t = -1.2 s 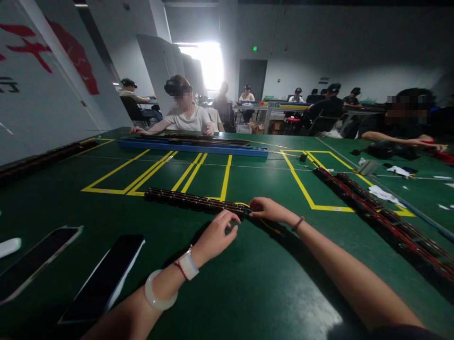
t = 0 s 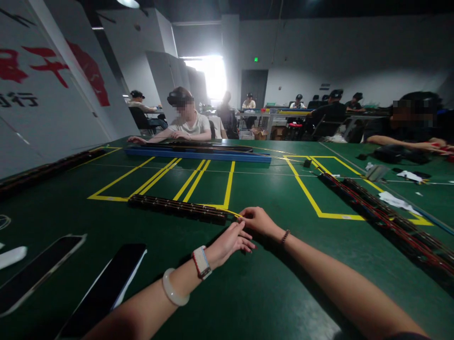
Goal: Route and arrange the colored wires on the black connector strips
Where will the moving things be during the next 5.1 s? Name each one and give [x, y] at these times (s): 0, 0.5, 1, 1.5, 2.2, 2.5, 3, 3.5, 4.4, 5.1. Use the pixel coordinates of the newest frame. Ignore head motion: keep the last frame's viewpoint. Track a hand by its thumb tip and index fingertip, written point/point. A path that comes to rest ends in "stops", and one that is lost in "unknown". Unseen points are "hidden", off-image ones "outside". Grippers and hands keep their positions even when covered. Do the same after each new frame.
left hand: [244, 223]/[247, 228] [238, 219]/[244, 223] [240, 220]/[243, 228] [237, 217]/[238, 226] [252, 231]/[246, 242] [241, 219]/[244, 227] [239, 217]/[245, 223] [238, 218]/[244, 225] [242, 222]/[245, 228] [248, 230]/[240, 237]
right hand: [239, 219]/[238, 220] [240, 227]/[239, 225] [247, 210]/[242, 206] [245, 212]/[240, 210] [237, 223]/[236, 204] [241, 218]/[241, 216] [242, 224]/[237, 219] [242, 230]/[245, 224] [245, 219]/[241, 216] [243, 217]/[241, 211]

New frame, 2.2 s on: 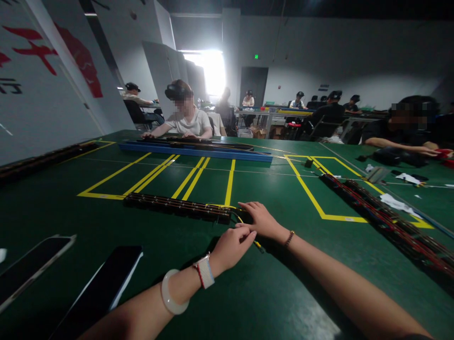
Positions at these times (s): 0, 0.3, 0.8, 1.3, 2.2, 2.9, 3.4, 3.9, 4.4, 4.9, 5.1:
left hand: [256, 233]/[249, 245] [245, 221]/[248, 229] [242, 218]/[248, 224] [241, 218]/[247, 226] [245, 223]/[248, 229] [251, 232]/[243, 239] [248, 221]/[249, 235] [244, 219]/[255, 228] [240, 217]/[246, 223] [241, 217]/[250, 223] [245, 222]/[250, 228]
right hand: [239, 224]/[238, 204] [243, 219]/[242, 217] [244, 225]/[239, 220] [244, 231]/[248, 225] [248, 220]/[243, 216] [245, 218]/[243, 211] [243, 223]/[240, 216] [246, 217]/[240, 213] [244, 230]/[239, 222] [249, 226]/[250, 228] [250, 215]/[242, 208]

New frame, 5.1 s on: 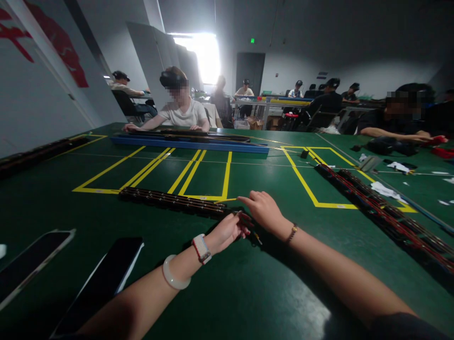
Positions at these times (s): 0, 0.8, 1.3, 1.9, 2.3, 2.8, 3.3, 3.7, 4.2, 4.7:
left hand: [241, 212]/[247, 217] [240, 213]/[238, 223] [246, 221]/[240, 225] [241, 210]/[245, 220] [239, 206]/[244, 213] [237, 207]/[243, 215] [242, 213]/[247, 220] [242, 213]/[247, 218] [240, 212]/[236, 221] [253, 230]/[244, 238]
right hand: [246, 205]/[239, 198] [243, 208]/[238, 204] [239, 210]/[238, 197] [242, 206]/[240, 207] [243, 217]/[238, 210] [241, 219]/[245, 215] [248, 206]/[241, 201] [244, 215]/[238, 208] [246, 208]/[241, 204] [238, 216]/[237, 203]

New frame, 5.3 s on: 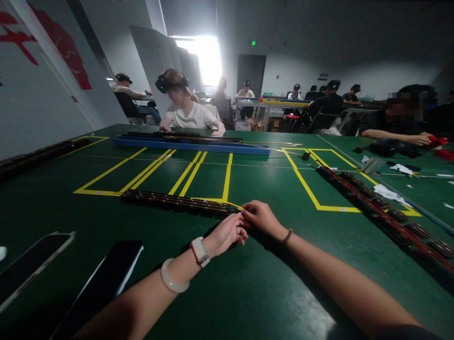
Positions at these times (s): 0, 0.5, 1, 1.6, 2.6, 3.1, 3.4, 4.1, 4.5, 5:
left hand: [242, 215]/[246, 220] [241, 210]/[243, 219] [241, 211]/[245, 220] [244, 217]/[247, 222] [241, 222]/[235, 226] [253, 222]/[249, 235] [245, 216]/[249, 224] [239, 212]/[246, 217] [239, 211]/[249, 218] [242, 215]/[247, 222]
right hand: [243, 211]/[240, 211] [243, 224]/[238, 220] [246, 225]/[245, 222] [244, 218]/[239, 211] [247, 214]/[242, 208] [244, 219]/[240, 206] [245, 212]/[242, 211] [243, 225]/[239, 219] [246, 226]/[240, 220] [246, 216]/[240, 211]

